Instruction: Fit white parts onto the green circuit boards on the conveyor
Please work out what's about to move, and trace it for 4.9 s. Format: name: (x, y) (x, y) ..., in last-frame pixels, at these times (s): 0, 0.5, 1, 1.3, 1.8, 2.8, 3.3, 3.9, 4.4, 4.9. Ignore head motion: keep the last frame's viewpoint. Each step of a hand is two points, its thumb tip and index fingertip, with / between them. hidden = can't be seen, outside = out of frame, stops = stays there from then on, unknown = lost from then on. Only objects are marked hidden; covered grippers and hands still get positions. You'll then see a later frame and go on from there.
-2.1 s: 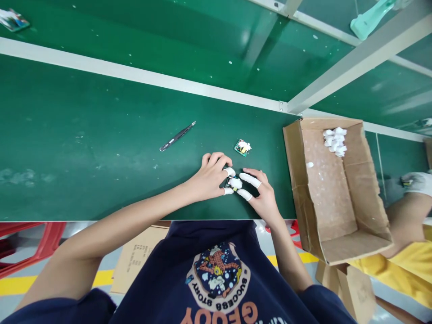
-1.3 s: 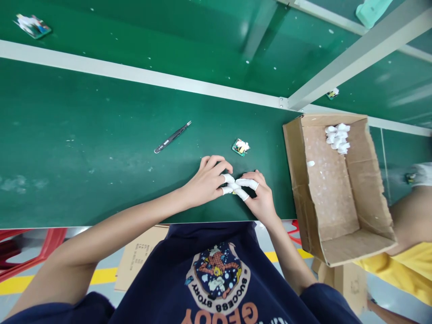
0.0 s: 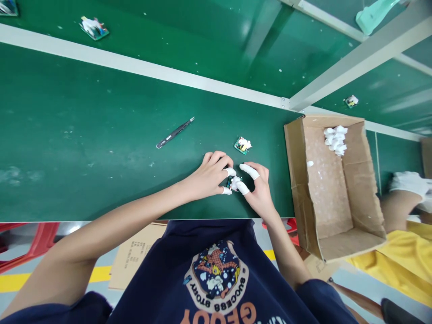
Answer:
green circuit board: (233, 184) (234, 186) (234, 187) (234, 186) (237, 177) (292, 75) stops
green circuit board: (95, 28) (95, 28) (95, 28) (95, 28) (95, 28) (189, 62) (237, 157) (237, 188) (229, 187) (221, 187)
small white part: (235, 184) (236, 185) (236, 186) (236, 185) (239, 177) (290, 71) stops
small white part: (310, 164) (310, 164) (310, 164) (310, 164) (310, 164) (310, 164) (310, 164) (306, 166) (239, 180) (235, 179)
left hand: (229, 186)/(231, 177) (229, 187)/(232, 176) (228, 186)/(231, 177) (229, 186)/(230, 176) (227, 180)/(227, 163) (195, 69)/(185, 57) (219, 158)/(232, 150) (227, 184)/(230, 170) (228, 183)/(226, 176) (225, 183)/(225, 179)
right hand: (239, 183)/(240, 168) (233, 183)/(235, 174) (237, 177)/(236, 175) (236, 177)/(237, 174) (248, 182)/(244, 175) (248, 188)/(244, 185) (256, 209)/(253, 205) (309, 166)/(309, 166) (240, 186)/(235, 173) (230, 182)/(235, 177)

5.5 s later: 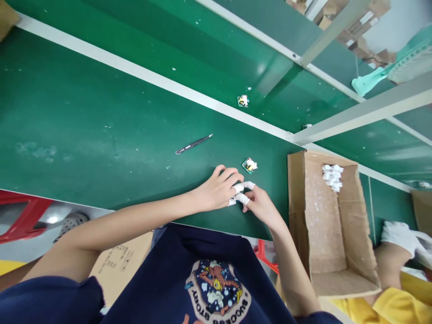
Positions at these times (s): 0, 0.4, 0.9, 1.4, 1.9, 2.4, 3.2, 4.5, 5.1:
green circuit board: (240, 195) (242, 193) (240, 191) (239, 194) (239, 193) (238, 195) (240, 194) (241, 201) (242, 204)
small white part: (240, 192) (239, 193) (239, 192) (239, 195) (239, 194) (239, 195) (240, 197) (242, 201) (244, 206)
right hand: (237, 194)/(238, 190) (241, 191)/(239, 190) (238, 192)/(239, 189) (239, 201)/(241, 187) (237, 199)/(238, 190) (237, 199)/(244, 185) (239, 200)/(242, 187) (234, 201)/(240, 192) (239, 213)/(238, 195)

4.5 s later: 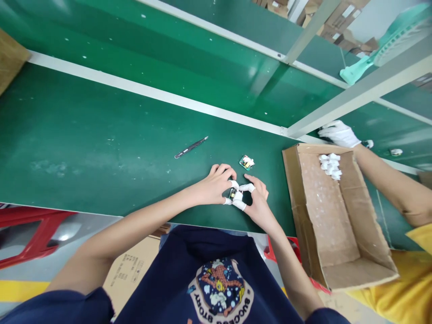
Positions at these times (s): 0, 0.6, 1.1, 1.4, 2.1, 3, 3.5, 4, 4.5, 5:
green circuit board: (236, 194) (235, 196) (239, 138) (223, 92) (263, 104) stops
green circuit board: (247, 163) (247, 163) (247, 163) (247, 163) (243, 178) (237, 184) stops
small white part: (238, 195) (238, 199) (244, 137) (227, 90) (265, 102) stops
small white part: hidden hidden hidden hidden hidden (320, 156) (248, 199) (238, 187) (240, 184) (238, 187)
left hand: (228, 198)/(232, 191) (229, 200)/(233, 191) (227, 151)/(227, 137) (220, 104)/(216, 92) (234, 180)/(237, 173) (230, 187)/(232, 181) (230, 190)/(231, 186) (230, 189)/(231, 185) (232, 187)/(232, 187) (230, 187)/(230, 184)
right hand: (235, 200)/(239, 190) (240, 210)/(237, 193) (255, 213)/(254, 202) unknown

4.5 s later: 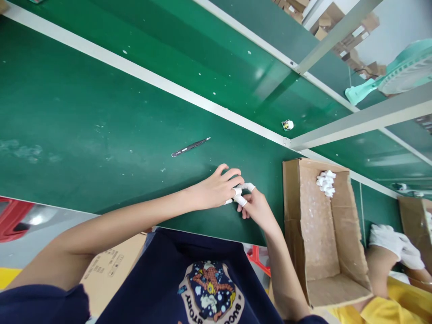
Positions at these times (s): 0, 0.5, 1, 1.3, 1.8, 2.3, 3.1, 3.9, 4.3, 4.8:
left hand: (230, 194)/(230, 194) (228, 193)/(227, 190) (226, 195)/(227, 190) (225, 196)/(227, 191) (229, 199)/(231, 189) (231, 205)/(230, 191) (230, 200)/(231, 194) stops
right hand: (236, 196)/(238, 192) (237, 192)/(238, 190) (231, 193)/(235, 191) (232, 199)/(235, 193) (238, 201)/(238, 191) (238, 205)/(243, 194) (238, 202)/(237, 195) (235, 196)/(238, 189) (242, 196)/(239, 190) (245, 198)/(240, 189)

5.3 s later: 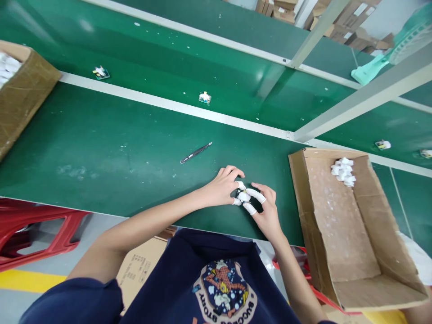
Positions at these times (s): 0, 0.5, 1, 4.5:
green circuit board: (242, 196) (243, 194) (244, 196) (239, 210)
small white part: (244, 196) (244, 195) (246, 196) (241, 210)
left hand: (237, 199)/(239, 192) (237, 198)/(238, 191) (238, 198)/(240, 191) (239, 213)/(243, 199)
right hand: (246, 201)/(246, 190) (250, 201)/(250, 191) (249, 206)/(251, 191) (237, 213)/(236, 199)

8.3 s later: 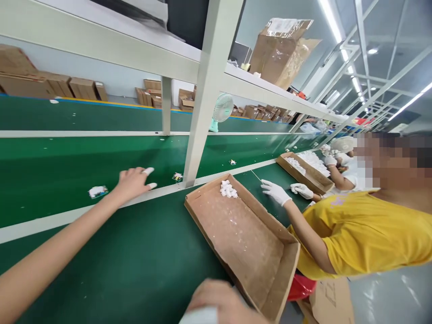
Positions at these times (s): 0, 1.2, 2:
green circuit board: (178, 176) hidden (170, 201)
right hand: (192, 314)/(181, 304) (235, 195)/(237, 194) (235, 198)/(236, 195)

